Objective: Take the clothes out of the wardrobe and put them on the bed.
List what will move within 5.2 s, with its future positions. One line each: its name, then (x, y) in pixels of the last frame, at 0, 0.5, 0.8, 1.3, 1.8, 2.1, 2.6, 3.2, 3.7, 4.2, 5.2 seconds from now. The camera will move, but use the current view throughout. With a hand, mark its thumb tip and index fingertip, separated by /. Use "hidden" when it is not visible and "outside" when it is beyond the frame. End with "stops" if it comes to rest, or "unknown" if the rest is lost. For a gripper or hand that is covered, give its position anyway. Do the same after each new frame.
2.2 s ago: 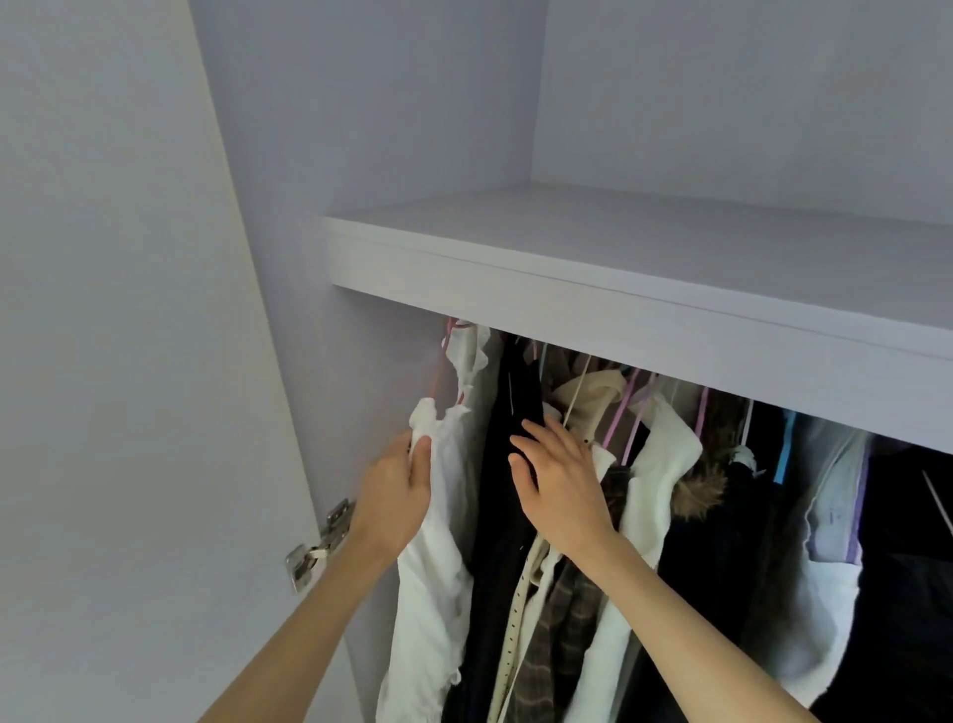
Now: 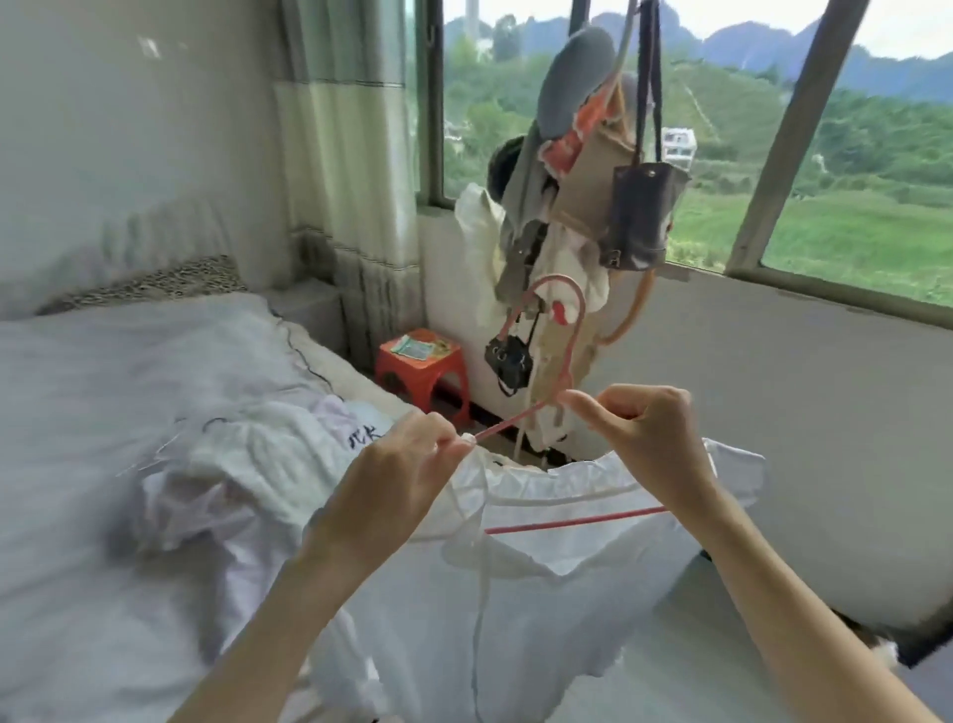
white blouse on red hanger: (529, 596) (133, 585) outside outside (106, 579) (122, 633) stops
left hand: (482, 442)/(464, 455) outside outside outside outside (28, 547)/(31, 536) (280, 565)/(282, 536) (704, 596)/(708, 575) outside outside unknown
right hand: (567, 396)/(618, 451) (63, 150)/(199, 234) outside (3, 333)/(8, 339) (81, 434)/(89, 418) (133, 490)/(152, 474) (365, 535)/(386, 520) (865, 699)/(905, 688) outside unknown

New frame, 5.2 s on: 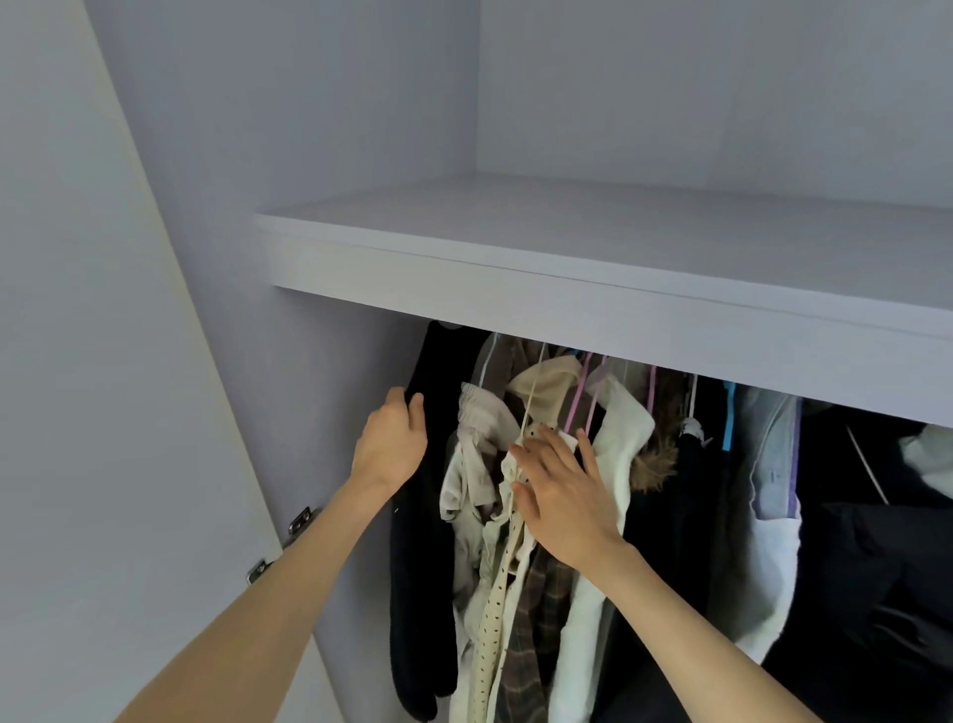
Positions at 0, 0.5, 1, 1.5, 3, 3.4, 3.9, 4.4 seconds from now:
black long-sleeve top on pink hanger: (424, 522) (433, 536) outside outside hidden hidden hidden hidden
left hand: (414, 391)/(412, 410) (434, 560)/(428, 541) (379, 569)/(387, 524) outside unknown
right hand: (518, 482)/(517, 461) (422, 430)/(427, 425) (495, 604)/(467, 609) outside unknown

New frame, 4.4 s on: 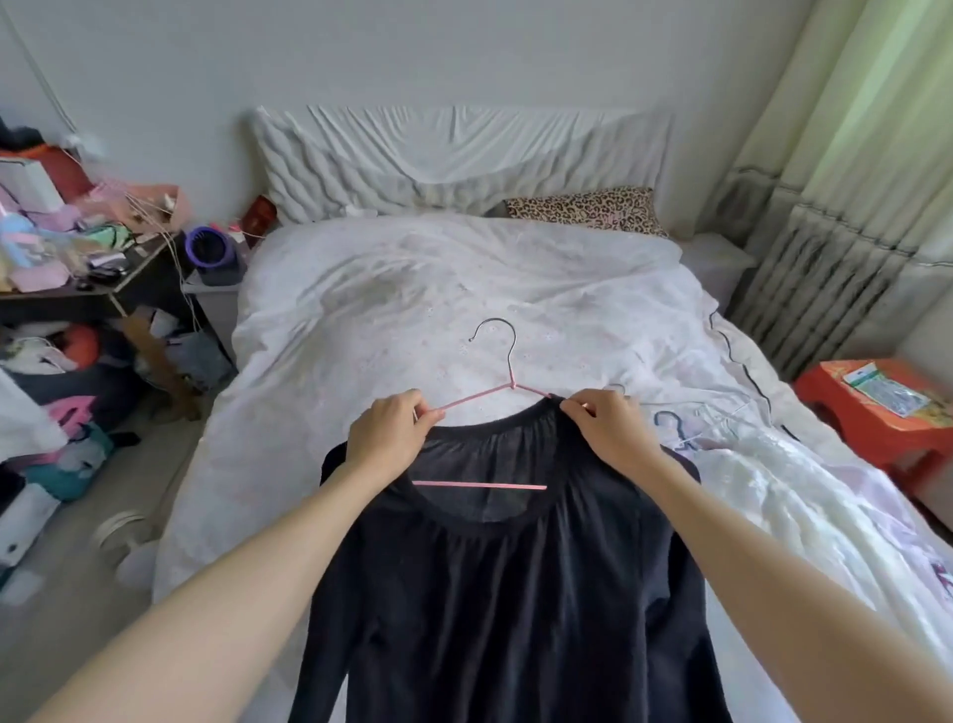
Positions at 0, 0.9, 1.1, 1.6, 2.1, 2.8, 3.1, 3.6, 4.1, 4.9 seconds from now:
black long-sleeve top on pink hanger: (506, 611) outside stops
left hand: (440, 403)/(424, 418) outside/(448, 711) outside unknown
right hand: (569, 398)/(565, 408) outside/(611, 690) outside unknown

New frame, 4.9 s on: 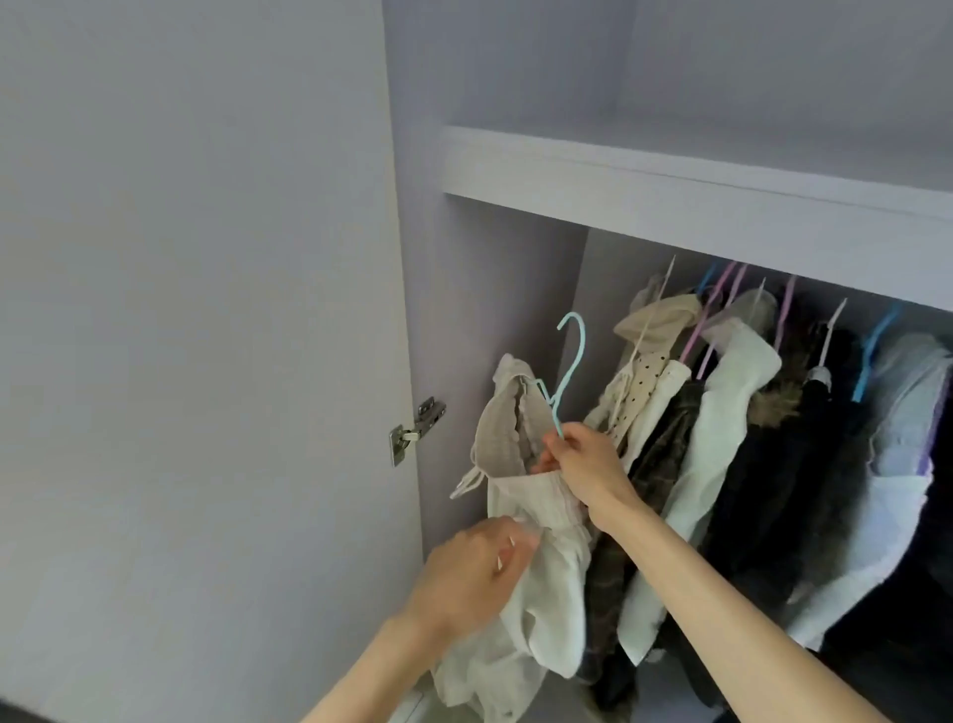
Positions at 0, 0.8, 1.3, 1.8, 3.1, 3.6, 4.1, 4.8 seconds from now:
beige drawstring pants on light blue hanger: (529, 574) outside outside hidden hidden hidden hidden hidden
left hand: (533, 529)/(528, 533) outside unknown
right hand: (548, 431)/(538, 443) outside/(461, 714) unknown

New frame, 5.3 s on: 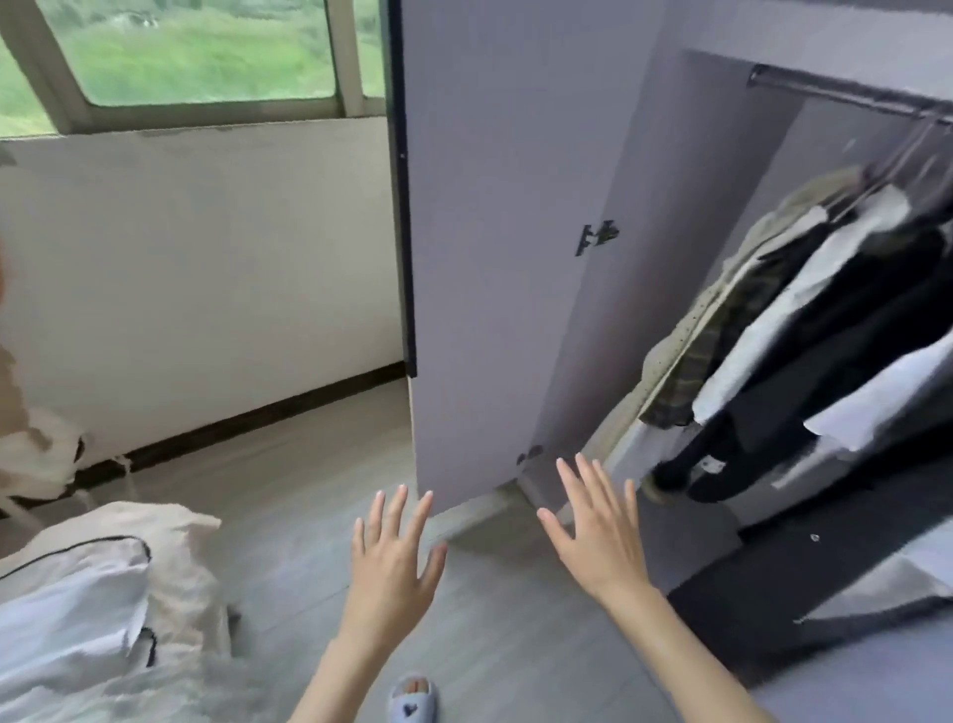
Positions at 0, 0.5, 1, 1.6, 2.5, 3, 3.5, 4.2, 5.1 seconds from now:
white floral dress on white hanger: hidden (657, 354) (657, 354) (674, 349) (638, 375) (629, 431) (512, 460) outside outside
left hand: (443, 542)/(429, 505) (540, 400)/(543, 371) (679, 276)/(671, 266) (802, 210)/(805, 211) (683, 222)/(691, 222) (666, 231)/(647, 256) (422, 264)/(403, 300) unknown
right hand: (546, 507)/(559, 455) (641, 402)/(668, 388) (737, 253)/(750, 243) (772, 246)/(775, 256) (727, 213)/(720, 214) (713, 216)/(746, 245) (478, 194)/(491, 233) outside unknown

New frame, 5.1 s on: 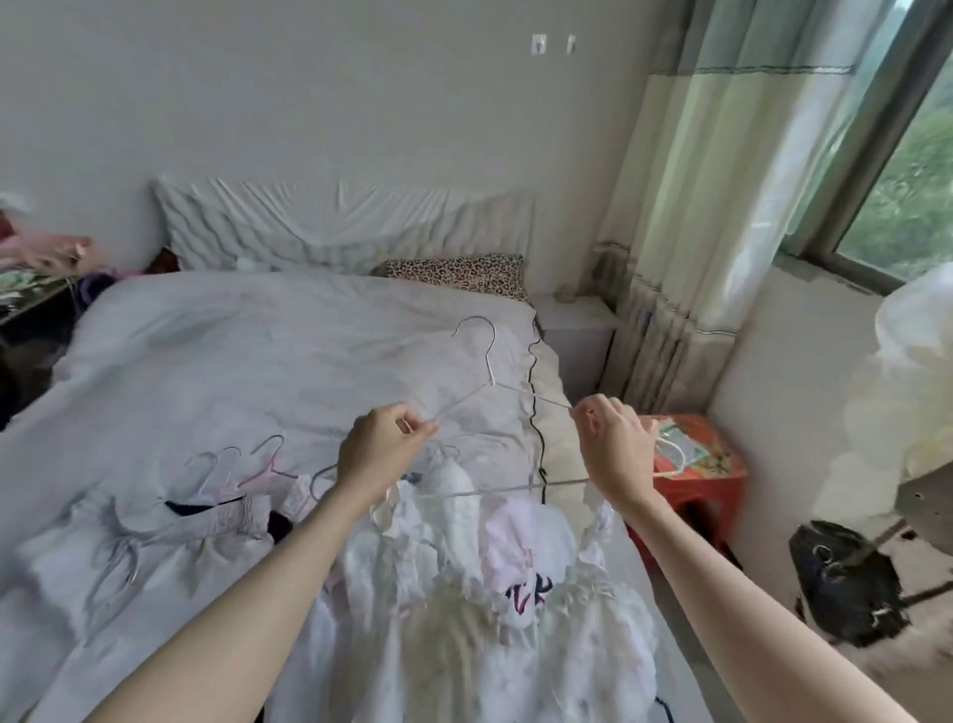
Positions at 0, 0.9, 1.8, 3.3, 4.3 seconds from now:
white floral dress on white hanger: (506, 656) outside stops
left hand: (437, 417)/(425, 430) (437, 561)/(431, 527) unknown
right hand: (581, 406)/(580, 411) (518, 533)/(537, 511) unknown

